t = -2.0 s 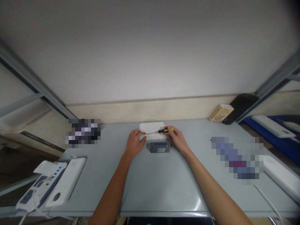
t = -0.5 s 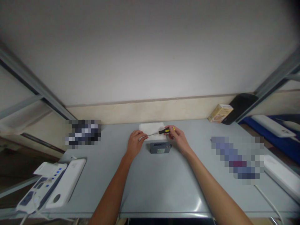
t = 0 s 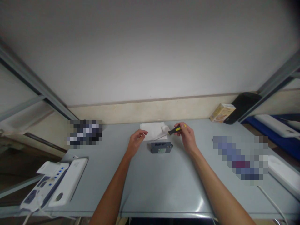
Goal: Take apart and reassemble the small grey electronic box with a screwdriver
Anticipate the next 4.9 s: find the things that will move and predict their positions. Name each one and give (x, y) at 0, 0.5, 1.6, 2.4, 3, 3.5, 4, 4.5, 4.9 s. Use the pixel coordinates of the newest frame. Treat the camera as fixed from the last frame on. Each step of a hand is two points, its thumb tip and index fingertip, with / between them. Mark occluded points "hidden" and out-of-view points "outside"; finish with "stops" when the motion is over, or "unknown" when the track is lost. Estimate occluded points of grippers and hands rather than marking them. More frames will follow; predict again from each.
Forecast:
black and yellow screwdriver: (172, 131) (172, 130) (174, 129) (180, 127) (190, 127) (190, 128) (189, 129) (188, 130) (187, 131)
left hand: (145, 135)/(148, 134) (151, 144)/(153, 139) (161, 158)/(161, 142) (157, 146)/(159, 146) (156, 141)/(156, 147) (160, 145)/(161, 139) (164, 149)/(167, 141) stops
right hand: (180, 124)/(174, 127) (181, 123)/(175, 126) (183, 122)/(177, 125) (191, 120)/(184, 123) (203, 119)/(196, 123) (203, 119)/(195, 124) (201, 120)/(194, 124) (200, 121)/(192, 125) (198, 121)/(191, 126)

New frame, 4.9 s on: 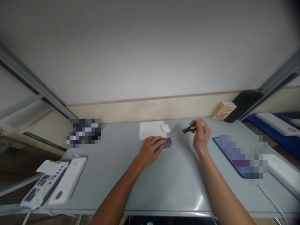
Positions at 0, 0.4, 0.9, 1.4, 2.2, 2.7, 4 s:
black and yellow screwdriver: (187, 130) (187, 131) (184, 129) (181, 129) (160, 130) (157, 133) (159, 132)
left hand: (163, 146)/(167, 141) (163, 146)/(167, 141) (163, 145)/(168, 141) (163, 146)/(168, 139) (141, 134)/(144, 128) (139, 135)/(141, 132) (143, 134)/(143, 133)
right hand: (197, 120)/(191, 125) (198, 120)/(191, 125) (192, 121)/(185, 122) (181, 119)/(181, 122) (165, 126)/(162, 127) (162, 128)/(158, 131) (165, 126)/(160, 130)

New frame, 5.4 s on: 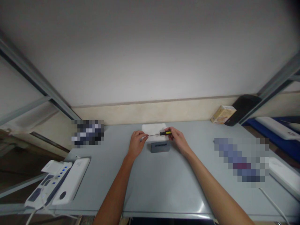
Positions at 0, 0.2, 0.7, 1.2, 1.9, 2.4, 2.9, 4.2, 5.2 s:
black and yellow screwdriver: (163, 133) (165, 133) (172, 136) (169, 137) (160, 132) (162, 133) (175, 132) (183, 138) (188, 153)
small grey electronic box: (160, 147) (160, 147) (160, 147) (160, 147) (160, 147) (160, 148) (160, 148) (163, 152) (162, 152)
left hand: (147, 137)/(149, 136) (148, 136)/(150, 133) (153, 142)/(155, 141) (154, 143)/(155, 143) (153, 144)/(154, 143) (153, 143)/(155, 143) (153, 143)/(156, 140) (155, 143)/(156, 145) (158, 155)/(162, 147)
right hand: (171, 127)/(164, 131) (174, 125)/(168, 129) (181, 125)/(176, 133) (175, 127)/(172, 133) (154, 132)/(160, 128) (160, 128)/(163, 127) (180, 124)/(177, 125) (188, 128)/(186, 135) (190, 146)/(189, 150)

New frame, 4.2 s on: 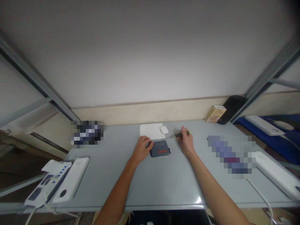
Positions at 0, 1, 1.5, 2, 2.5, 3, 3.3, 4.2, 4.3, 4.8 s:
black and yellow screwdriver: (178, 136) (183, 150) (184, 152) stops
left hand: (153, 142)/(154, 143) (156, 153)/(159, 145) (156, 154)/(159, 145) (156, 155)/(161, 146) (156, 155)/(161, 147) (157, 155)/(162, 148) (162, 155)/(167, 149) stops
right hand: (182, 127)/(181, 133) (185, 143)/(184, 147) (188, 145)/(184, 149) (187, 147)/(185, 153) stops

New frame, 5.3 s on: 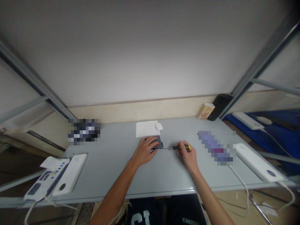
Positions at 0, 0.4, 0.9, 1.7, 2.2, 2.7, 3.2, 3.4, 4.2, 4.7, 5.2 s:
black and yellow screwdriver: (177, 148) (177, 148) (177, 148) (177, 148) (177, 147) (181, 144) (177, 125) (172, 126) (170, 128) (169, 128) (168, 126)
left hand: (156, 149)/(159, 145) (156, 149)/(159, 145) (156, 149)/(159, 145) (156, 149)/(159, 145) (157, 149)/(157, 141) (150, 139)/(151, 142) (159, 144)/(158, 140) stops
right hand: (179, 141)/(177, 147) (179, 142)/(177, 147) (180, 142)/(177, 147) (179, 142)/(177, 148) (180, 142)/(179, 147) (185, 140)/(184, 142) (181, 115)/(179, 120) (173, 116)/(173, 121) (170, 120)/(170, 124) (167, 120)/(169, 124) (167, 118)/(168, 123)

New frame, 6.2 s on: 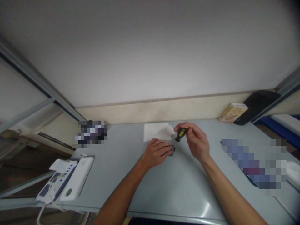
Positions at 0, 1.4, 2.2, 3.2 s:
black and yellow screwdriver: (180, 136) (184, 134) (182, 133) (170, 136)
left hand: (173, 151)/(172, 149) (173, 150)/(172, 148) (173, 150)/(172, 146) (151, 134)/(153, 133)
right hand: (188, 130)/(182, 127) (188, 129)/(186, 125) (186, 128)/(188, 123) (171, 135)/(176, 130)

